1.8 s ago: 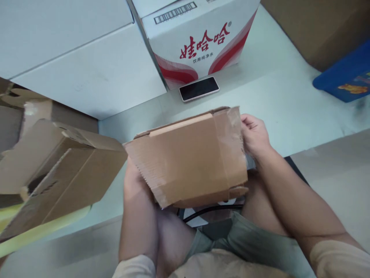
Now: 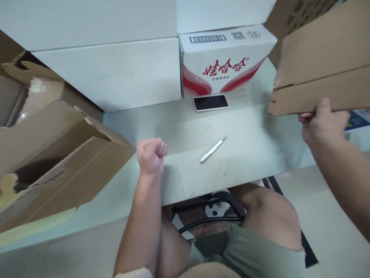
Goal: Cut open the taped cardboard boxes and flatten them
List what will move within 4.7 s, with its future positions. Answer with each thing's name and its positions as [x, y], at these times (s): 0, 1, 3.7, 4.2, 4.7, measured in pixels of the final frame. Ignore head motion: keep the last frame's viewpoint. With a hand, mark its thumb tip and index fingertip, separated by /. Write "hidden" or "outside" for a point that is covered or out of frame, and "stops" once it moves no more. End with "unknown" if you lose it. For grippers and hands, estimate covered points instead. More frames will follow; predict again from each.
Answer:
small brown cardboard box: [327, 66] [279, 59] stops
small brown cardboard box: [64, 166] [64, 166] [178, 145] [164, 142] [161, 156]
left hand: [164, 138]/[146, 155] [41, 187]/[56, 208] [89, 156]/[113, 150] [138, 151]/[146, 144] [98, 186]/[119, 129]
right hand: [322, 104]/[326, 101] [172, 124]/[174, 123] [190, 117]/[204, 121] [203, 130]/[199, 129] [211, 142]/[207, 136]

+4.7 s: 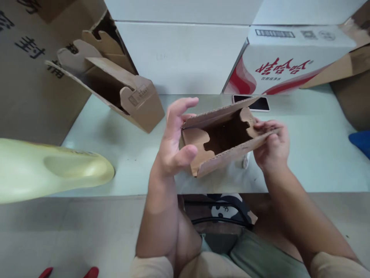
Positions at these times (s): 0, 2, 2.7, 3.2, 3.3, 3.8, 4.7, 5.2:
small brown cardboard box: [223, 139] [252, 122] [252, 123] [253, 123] [252, 123] [262, 128] stops
white utility knife: [246, 160] [246, 160] [252, 150] [258, 140] [262, 136] [303, 149] [285, 156] [289, 156]
left hand: [198, 147]/[196, 102] [216, 125]/[208, 122] [222, 128]/[226, 122] [225, 128]/[225, 122] [224, 128]/[225, 122] [231, 133]/[235, 126] [233, 134]/[236, 129] [230, 135]/[236, 130]
right hand: [272, 136]/[262, 130] [255, 147]/[242, 128] [246, 149]/[246, 141] [255, 138]/[256, 131] [264, 134]/[262, 129] [280, 135]/[273, 136] [259, 143]/[266, 145] [264, 142]/[267, 147]

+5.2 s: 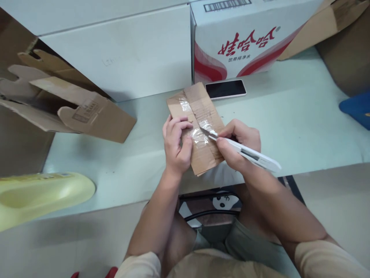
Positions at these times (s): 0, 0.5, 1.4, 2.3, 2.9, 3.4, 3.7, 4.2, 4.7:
small brown cardboard box: [197, 129] [198, 129] [204, 129] [180, 112] [194, 107] [197, 104] [204, 108] [209, 105] [212, 101]
white utility knife: [244, 151] [263, 144] [250, 134] [218, 149] stops
left hand: [189, 136]/[193, 130] [189, 136]/[193, 129] [207, 151]/[213, 141] [165, 131]/[155, 133] [163, 132]/[154, 125] [163, 134]/[156, 125] [175, 130]/[172, 127] [187, 134]/[179, 121] [192, 132]/[177, 137]
right hand: [219, 140]/[223, 144] [231, 143]/[234, 147] [238, 122]/[236, 119] [223, 136]/[215, 128] [225, 125]/[220, 126] [215, 140]/[218, 124] [218, 143]/[219, 132] [218, 134]/[224, 123] [222, 129]/[238, 117]

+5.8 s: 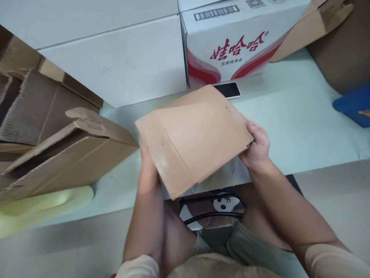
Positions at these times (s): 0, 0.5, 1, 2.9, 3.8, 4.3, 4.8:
small brown cardboard box: [194, 139] [182, 152] hidden outside [300, 38] stops
small brown cardboard box: [72, 158] [72, 158] [72, 158] [72, 158] [72, 158] [76, 147] [171, 177]
right hand: [248, 121]/[236, 127] [255, 131]/[223, 137] [261, 114]/[242, 115] [361, 52]/[359, 49] [143, 146]/[143, 141] [93, 159]/[108, 152] [198, 195]/[202, 191]

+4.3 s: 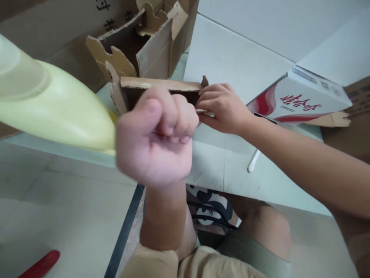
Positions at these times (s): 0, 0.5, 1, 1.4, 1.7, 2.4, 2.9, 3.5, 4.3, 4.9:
small brown cardboard box: [162, 97] [248, 163] [258, 177] [246, 164] [246, 166] [252, 152] [258, 139] [254, 138] [251, 147] [253, 145]
right hand: [193, 116]/[195, 117] [277, 184]/[273, 183] [297, 193]/[284, 188] [298, 172]/[282, 174] [294, 172]/[278, 167] [322, 158]/[314, 161] [308, 151]/[314, 140] [302, 148]/[292, 138] [281, 142]/[279, 131] [282, 142]/[279, 132]

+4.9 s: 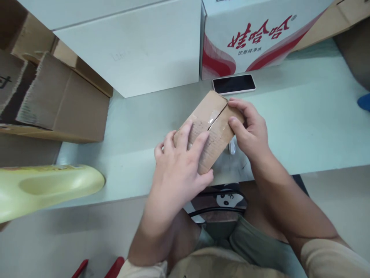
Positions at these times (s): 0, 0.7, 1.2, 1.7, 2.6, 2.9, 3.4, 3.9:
small brown cardboard box: [207, 131] [192, 98] [200, 112] [200, 121] stops
white utility knife: [232, 146] [232, 146] [232, 146] [232, 146] [232, 146] [232, 146] [230, 123] [225, 125]
left hand: [206, 169]/[207, 136] [154, 126]/[156, 106] [176, 129]/[175, 117] unknown
right hand: [228, 119]/[224, 105] [228, 122]/[223, 99] [229, 132]/[215, 110] [214, 138]/[202, 127] [211, 141]/[199, 132] [213, 140]/[202, 133] [217, 137]/[220, 123] [228, 130]/[225, 122]

